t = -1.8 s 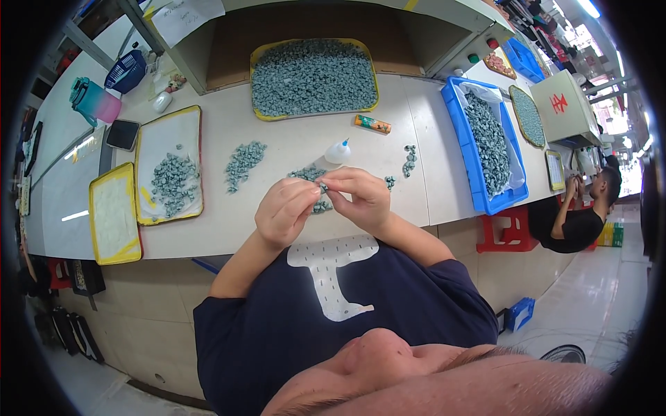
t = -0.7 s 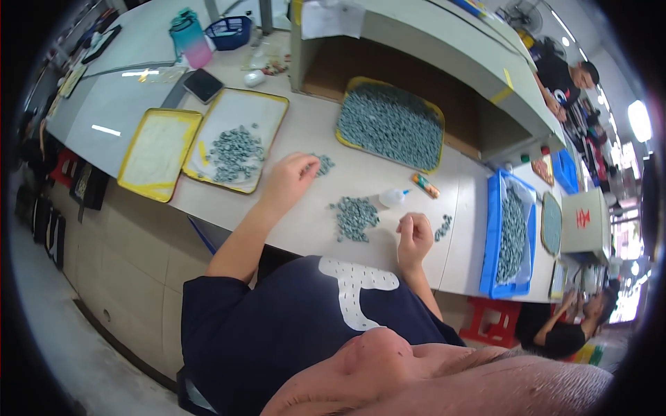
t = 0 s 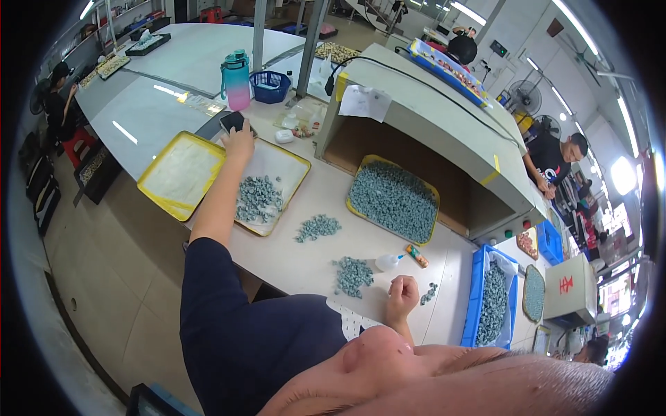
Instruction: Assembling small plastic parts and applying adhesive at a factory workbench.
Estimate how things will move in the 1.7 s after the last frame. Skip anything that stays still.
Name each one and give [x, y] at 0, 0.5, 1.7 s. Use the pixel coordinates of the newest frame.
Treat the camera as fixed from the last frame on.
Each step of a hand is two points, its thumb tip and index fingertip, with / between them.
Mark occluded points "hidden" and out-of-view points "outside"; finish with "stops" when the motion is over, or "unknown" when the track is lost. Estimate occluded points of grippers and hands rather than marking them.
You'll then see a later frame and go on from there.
left hand: [249, 135]/[245, 122] [222, 141]/[232, 134] [209, 119]/[215, 110]
right hand: [399, 279]/[395, 285] [385, 276]/[380, 284] [374, 266]/[367, 275]

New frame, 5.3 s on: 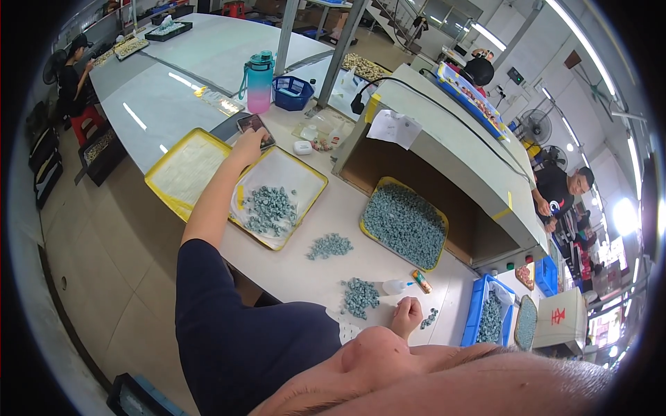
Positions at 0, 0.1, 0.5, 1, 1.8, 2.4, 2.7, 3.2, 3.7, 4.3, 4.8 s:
left hand: [257, 144]/[264, 138] [257, 144]/[265, 137] [309, 172]/[312, 162] [378, 247]/[378, 244] [394, 263]/[398, 260] [390, 263]/[393, 259] [387, 263]/[389, 256] [386, 262]/[387, 255] [387, 263]/[388, 256] [397, 269]/[399, 263] [402, 271]/[403, 269]
right hand: [405, 299]/[400, 306] [406, 300]/[401, 307] [416, 292]/[411, 299] [425, 285]/[429, 280] [412, 276]/[423, 265] [415, 280]/[424, 266] [415, 278]/[422, 265] [415, 277]/[419, 263] [417, 278]/[420, 264] [416, 278]/[424, 270] [448, 293]/[450, 288]

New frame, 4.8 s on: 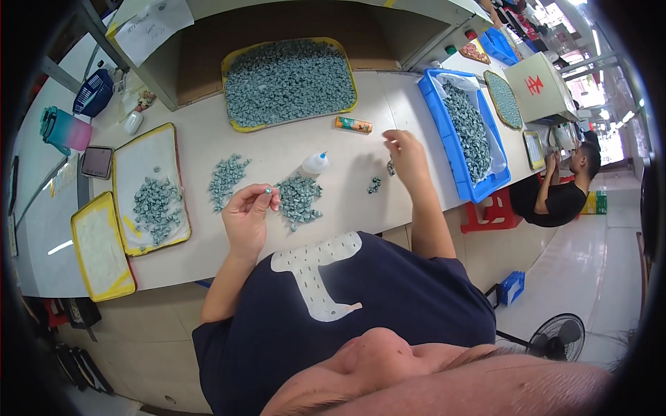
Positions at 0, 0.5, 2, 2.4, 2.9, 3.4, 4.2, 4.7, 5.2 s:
tiny grey-green plastic part: [268, 190] [267, 190] [214, 260] [212, 262] [202, 270] [192, 278] [236, 216] [236, 213] [244, 226]
small grey-green plastic piece: hidden hidden [224, 255] [230, 248] [216, 263] [206, 271] [231, 221] [236, 215] [256, 219]
left hand: [265, 195]/[266, 187] [264, 196]/[265, 189] [211, 269]/[213, 259] [208, 271]/[209, 261] [201, 280]/[199, 271] [191, 285]/[188, 276] [236, 228]/[230, 218] [232, 222]/[228, 216] [241, 235]/[236, 232]
right hand: [384, 146]/[383, 136] [375, 155]/[368, 149] [231, 258]/[222, 250] [234, 253]/[228, 243] [221, 271]/[216, 263] [215, 273]/[203, 270] [243, 220]/[232, 216] [243, 221]/[237, 217] [260, 226]/[255, 217]

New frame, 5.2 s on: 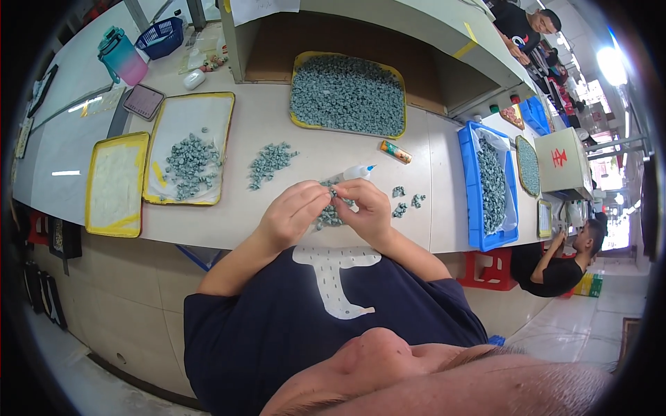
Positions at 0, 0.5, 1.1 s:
tiny grey-green plastic part: [332, 192] [361, 201] hidden
small grey-green plastic piece: [335, 193] [362, 200] [388, 191]
left hand: [321, 201]/[327, 194] [350, 210]/[357, 202] [348, 209]/[354, 202]
right hand: [335, 200]/[337, 191] [363, 205]/[365, 197] [388, 199]/[390, 193]

